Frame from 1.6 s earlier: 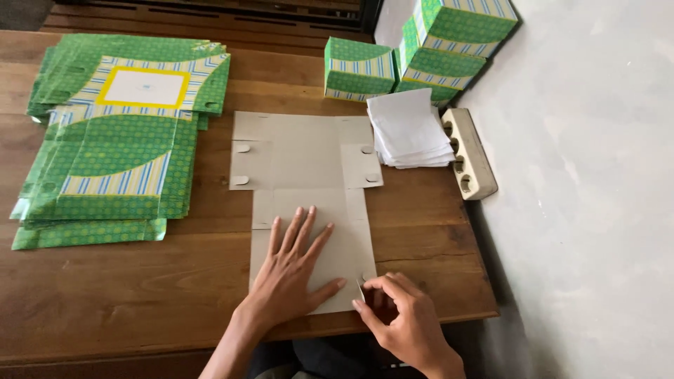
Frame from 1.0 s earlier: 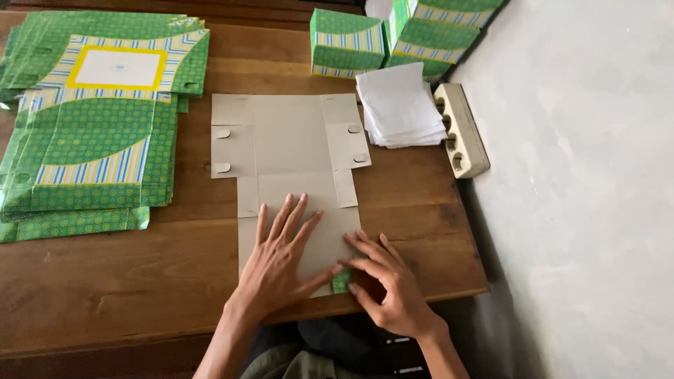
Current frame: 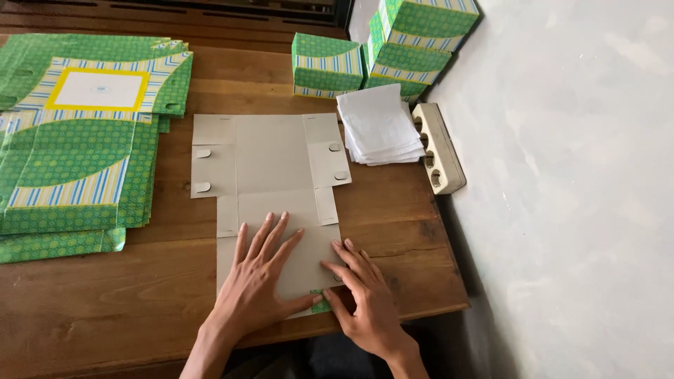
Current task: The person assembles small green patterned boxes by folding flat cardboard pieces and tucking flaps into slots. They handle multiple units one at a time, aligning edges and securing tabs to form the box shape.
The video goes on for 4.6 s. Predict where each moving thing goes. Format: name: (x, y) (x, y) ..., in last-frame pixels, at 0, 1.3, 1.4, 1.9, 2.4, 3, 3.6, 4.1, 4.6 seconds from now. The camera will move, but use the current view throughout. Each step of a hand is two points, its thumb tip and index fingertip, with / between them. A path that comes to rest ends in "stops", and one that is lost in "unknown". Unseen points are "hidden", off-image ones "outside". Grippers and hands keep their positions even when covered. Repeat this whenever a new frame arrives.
flat cardboard box blank, grey inside and green outside: (276, 203) (273, 206) (273, 205) (273, 206) (275, 207) (274, 206) (269, 207) (263, 211) (264, 214)
left hand: (321, 298)/(302, 229) (320, 291)/(299, 231) (320, 291)/(300, 231) (320, 289)/(301, 230) (319, 290)/(301, 231) (319, 290)/(301, 231) (298, 273)/(291, 227) (223, 337)/(210, 312) (232, 334)/(222, 320)
right hand: (324, 290)/(321, 262) (324, 290)/(316, 266) (323, 297)/(315, 269) (325, 293)/(316, 269) (325, 284)/(318, 266) (324, 302)/(315, 270) (325, 309)/(302, 271) (271, 307)/(274, 261) (269, 308)/(274, 261)

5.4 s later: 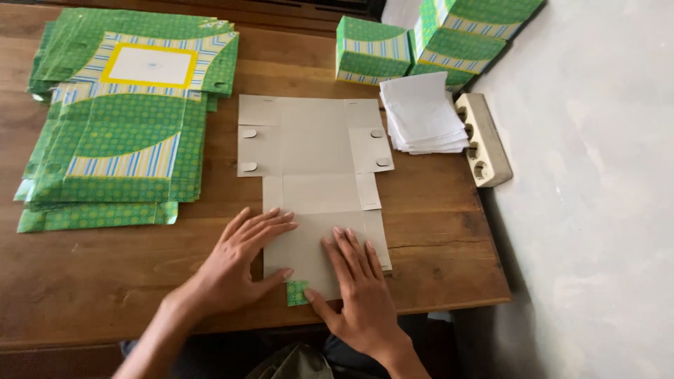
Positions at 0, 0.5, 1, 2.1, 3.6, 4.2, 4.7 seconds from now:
left hand: (290, 272)/(296, 227) (299, 286)/(306, 234) (298, 299)/(309, 236) (296, 320)/(307, 234) (285, 311)/(305, 281) (282, 311)/(282, 304) (286, 298)/(265, 292)
right hand: (306, 290)/(323, 237) (307, 290)/(325, 238) (307, 291)/(325, 238) (306, 292)/(324, 239) (377, 299)/(351, 309) (385, 290)/(387, 292) (382, 286)/(386, 287)

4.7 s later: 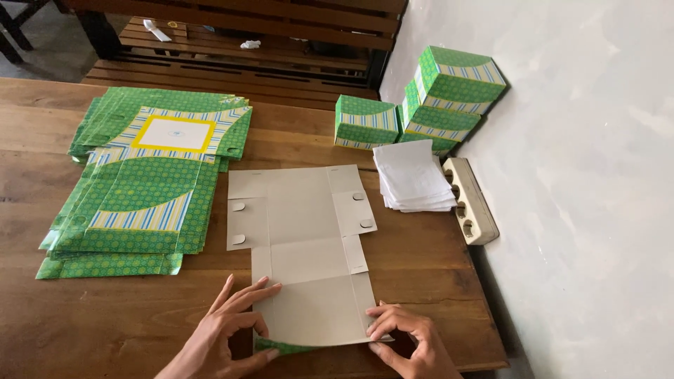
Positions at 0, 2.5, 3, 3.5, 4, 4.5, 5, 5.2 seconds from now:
right hand: (373, 344)/(376, 346) (358, 307)/(357, 287) (354, 326)/(354, 299) (357, 323)/(360, 293) (353, 302)/(363, 269) (361, 339)/(374, 295) (355, 311)/(369, 275) (352, 301)/(366, 268)

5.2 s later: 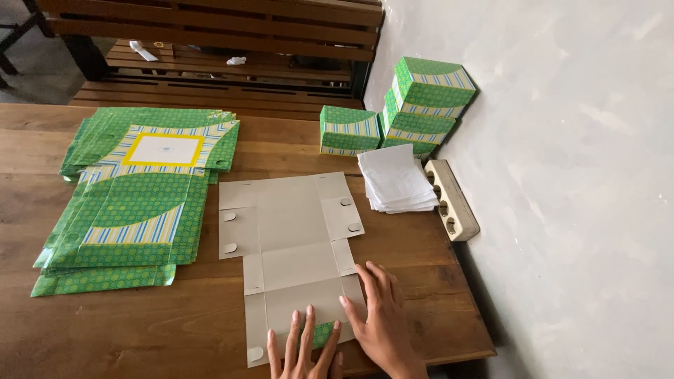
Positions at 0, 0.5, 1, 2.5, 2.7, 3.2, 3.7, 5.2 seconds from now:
left hand: (339, 346)/(339, 323) (311, 368)/(316, 316) (281, 354)/(287, 317) (278, 334)/(280, 300) (277, 324)/(280, 301) (286, 354)/(285, 300) (288, 351)/(289, 306) (288, 352)/(289, 304)
right hand: (344, 300)/(356, 268) (340, 326)/(323, 297) (289, 344)/(315, 291) stops

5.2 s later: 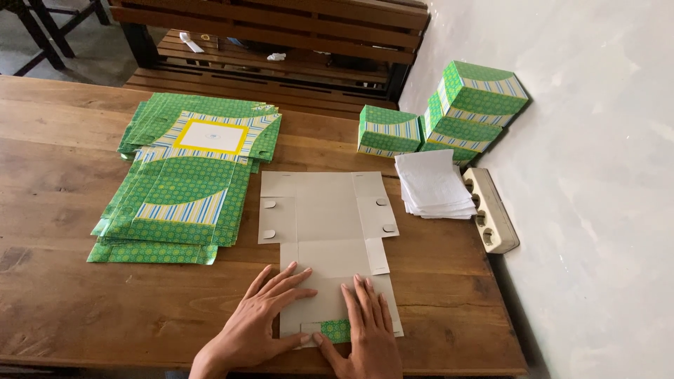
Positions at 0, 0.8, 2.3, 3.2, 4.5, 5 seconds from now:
flat cardboard box blank, grey inside and green outside: (332, 256) (332, 261) (330, 265) (334, 274) (330, 275) (335, 271)
left hand: (317, 341)/(320, 294) (307, 330)/(309, 313) (274, 368)/(299, 364) (287, 368)/(290, 378) (346, 377)/(353, 327) outside/(362, 324)
right hand: (315, 333)/(345, 283) (339, 328)/(347, 295) (407, 353)/(403, 358) (413, 364)/(403, 371) (418, 334)/(403, 321) (407, 328)/(396, 323)

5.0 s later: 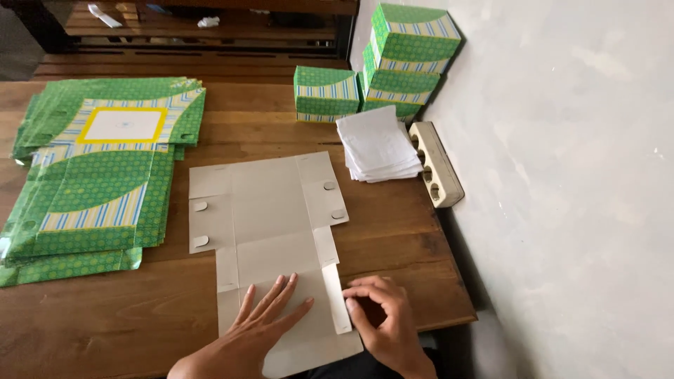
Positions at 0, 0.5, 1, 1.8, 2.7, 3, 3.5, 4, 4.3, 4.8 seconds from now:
left hand: (291, 377)/(313, 301) (325, 305)/(320, 250) (316, 321)/(308, 289) (310, 341)/(303, 291) (316, 326)/(306, 286) (316, 327)/(306, 287) (315, 327)/(306, 287) (315, 326)/(307, 287) (315, 327)/(307, 288) (304, 312)/(301, 286)
right hand: (350, 300)/(341, 297) (327, 320)/(320, 305) (326, 313)/(339, 256) (320, 261)/(341, 224) (330, 315)/(351, 252) (322, 291)/(346, 235) (319, 267)/(337, 226) (325, 315)/(347, 250) (329, 325)/(344, 261) (321, 281)/(336, 235)

